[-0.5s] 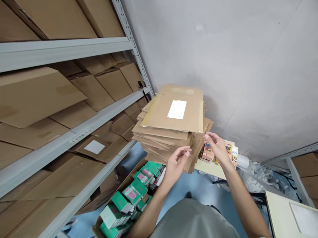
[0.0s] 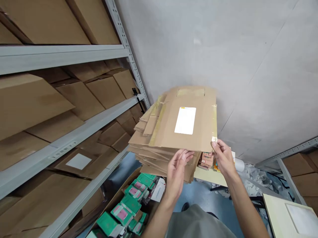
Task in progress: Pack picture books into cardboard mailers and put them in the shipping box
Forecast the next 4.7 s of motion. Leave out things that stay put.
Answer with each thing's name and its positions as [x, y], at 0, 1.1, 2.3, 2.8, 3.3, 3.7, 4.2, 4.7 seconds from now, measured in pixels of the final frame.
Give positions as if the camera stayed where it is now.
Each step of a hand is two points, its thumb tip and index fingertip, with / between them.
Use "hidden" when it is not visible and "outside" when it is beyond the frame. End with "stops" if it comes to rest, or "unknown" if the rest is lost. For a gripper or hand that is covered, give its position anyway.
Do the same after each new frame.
small cardboard mailer box: [185, 120] outside outside outside outside outside outside outside
left hand: [185, 153]/[188, 151] outside outside outside outside outside outside outside
right hand: [213, 142]/[210, 144] outside outside outside outside outside outside outside

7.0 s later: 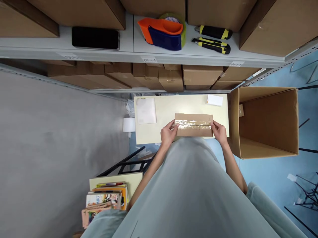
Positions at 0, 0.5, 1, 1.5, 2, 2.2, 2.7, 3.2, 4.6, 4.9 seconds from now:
small cardboard mailer box: [194, 125] [193, 117] [206, 118] [200, 123] [199, 122] [200, 122] [200, 123] [196, 122] stops
orange and blue tape dispenser: [162, 32] [162, 32] [162, 32] [162, 32] [162, 32] [162, 32] [162, 32] [162, 32] [195, 124] [195, 129]
left hand: [178, 124]/[177, 119] [177, 115]/[177, 111] [191, 114]/[191, 111] [187, 124]/[185, 121] [188, 122]/[184, 120] [188, 122]/[184, 121] [187, 122]/[182, 118] [180, 88]/[175, 77] [180, 124]/[181, 118] [182, 126]/[184, 122]
right hand: [211, 122]/[208, 121] [211, 115]/[210, 114] unknown

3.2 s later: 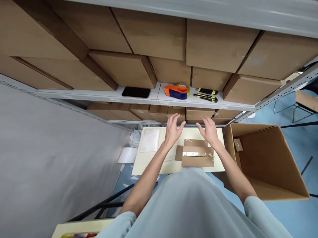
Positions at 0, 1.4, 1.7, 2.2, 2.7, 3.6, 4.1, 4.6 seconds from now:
orange and blue tape dispenser: [177, 91] [194, 152] [193, 156] [194, 158] [198, 164] [197, 157] stops
left hand: [184, 122]/[181, 115] [181, 150]/[182, 145] [183, 152]/[185, 149] [184, 153]/[185, 153] [184, 157]/[185, 160] [181, 154]/[180, 158] [184, 151]/[182, 155] [182, 153]/[182, 151]
right hand: [197, 124]/[198, 116] [193, 160]/[197, 153] [195, 165]/[198, 159] [196, 168]/[198, 161] [199, 173]/[204, 170] [197, 164]/[206, 161] [196, 161]/[204, 157] [197, 160]/[205, 158]

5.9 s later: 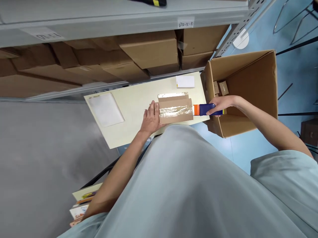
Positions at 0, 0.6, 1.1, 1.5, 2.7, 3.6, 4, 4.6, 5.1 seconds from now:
small cardboard mailer box: [175, 110] [178, 109] [177, 108] [178, 108] [162, 118] [173, 110] stops
orange and blue tape dispenser: [207, 110] [213, 105] [208, 107] [211, 102] outside outside stops
left hand: [171, 123]/[157, 104] [176, 123]/[159, 103] [176, 123]/[159, 103] [175, 123]/[159, 103] [59, 26]/outside [167, 120]/[160, 109] [174, 117]/[155, 105] [175, 116]/[170, 106] [176, 112]/[157, 103]
right hand: [206, 118]/[214, 115] [211, 113]/[217, 111] [206, 115]/[211, 111] [207, 110]/[207, 106] outside [185, 111]/[194, 100] [190, 106]/[192, 99] [175, 115]/[174, 105] [179, 110]/[185, 98]

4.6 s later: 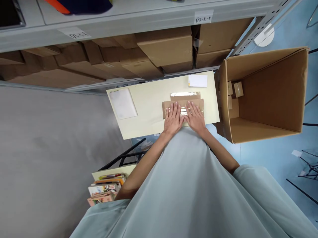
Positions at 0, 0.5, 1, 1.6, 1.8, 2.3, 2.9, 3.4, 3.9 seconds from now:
small cardboard mailer box: [184, 108] [183, 108] [183, 110] [183, 111] [183, 111] [180, 114] [159, 109] [159, 112] [148, 106]
left hand: [184, 116]/[180, 104] [185, 111]/[167, 101] unknown
right hand: [184, 115]/[184, 104] [188, 109]/[195, 98] [201, 107]/[206, 99] [195, 118]/[201, 106] [198, 114]/[205, 105] [199, 113]/[202, 103] [167, 111]/[181, 104] [173, 108]/[185, 104] [180, 104]/[179, 102]

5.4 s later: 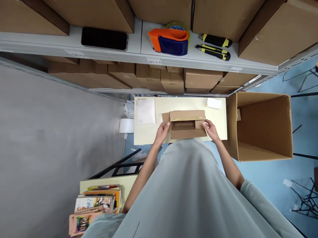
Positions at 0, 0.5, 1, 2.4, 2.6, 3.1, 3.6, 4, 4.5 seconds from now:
small cardboard mailer box: [187, 124] [184, 118] [186, 114] [186, 121] [187, 118] [188, 118] [186, 120] stops
left hand: [169, 122]/[170, 123] [173, 122]/[169, 117] [181, 130]/[172, 116] [178, 132]/[166, 115] [179, 133]/[170, 115] [181, 129]/[170, 115] [143, 118]/[139, 113] [139, 117]/[138, 113] [137, 115]/[136, 114]
right hand: [204, 122]/[203, 119] [198, 122]/[200, 112] [193, 112]/[198, 98] [203, 112]/[203, 108] [202, 104]/[202, 106] [202, 104]/[200, 107] [158, 104]/[158, 101] [151, 113]/[153, 112] [146, 115]/[147, 114]

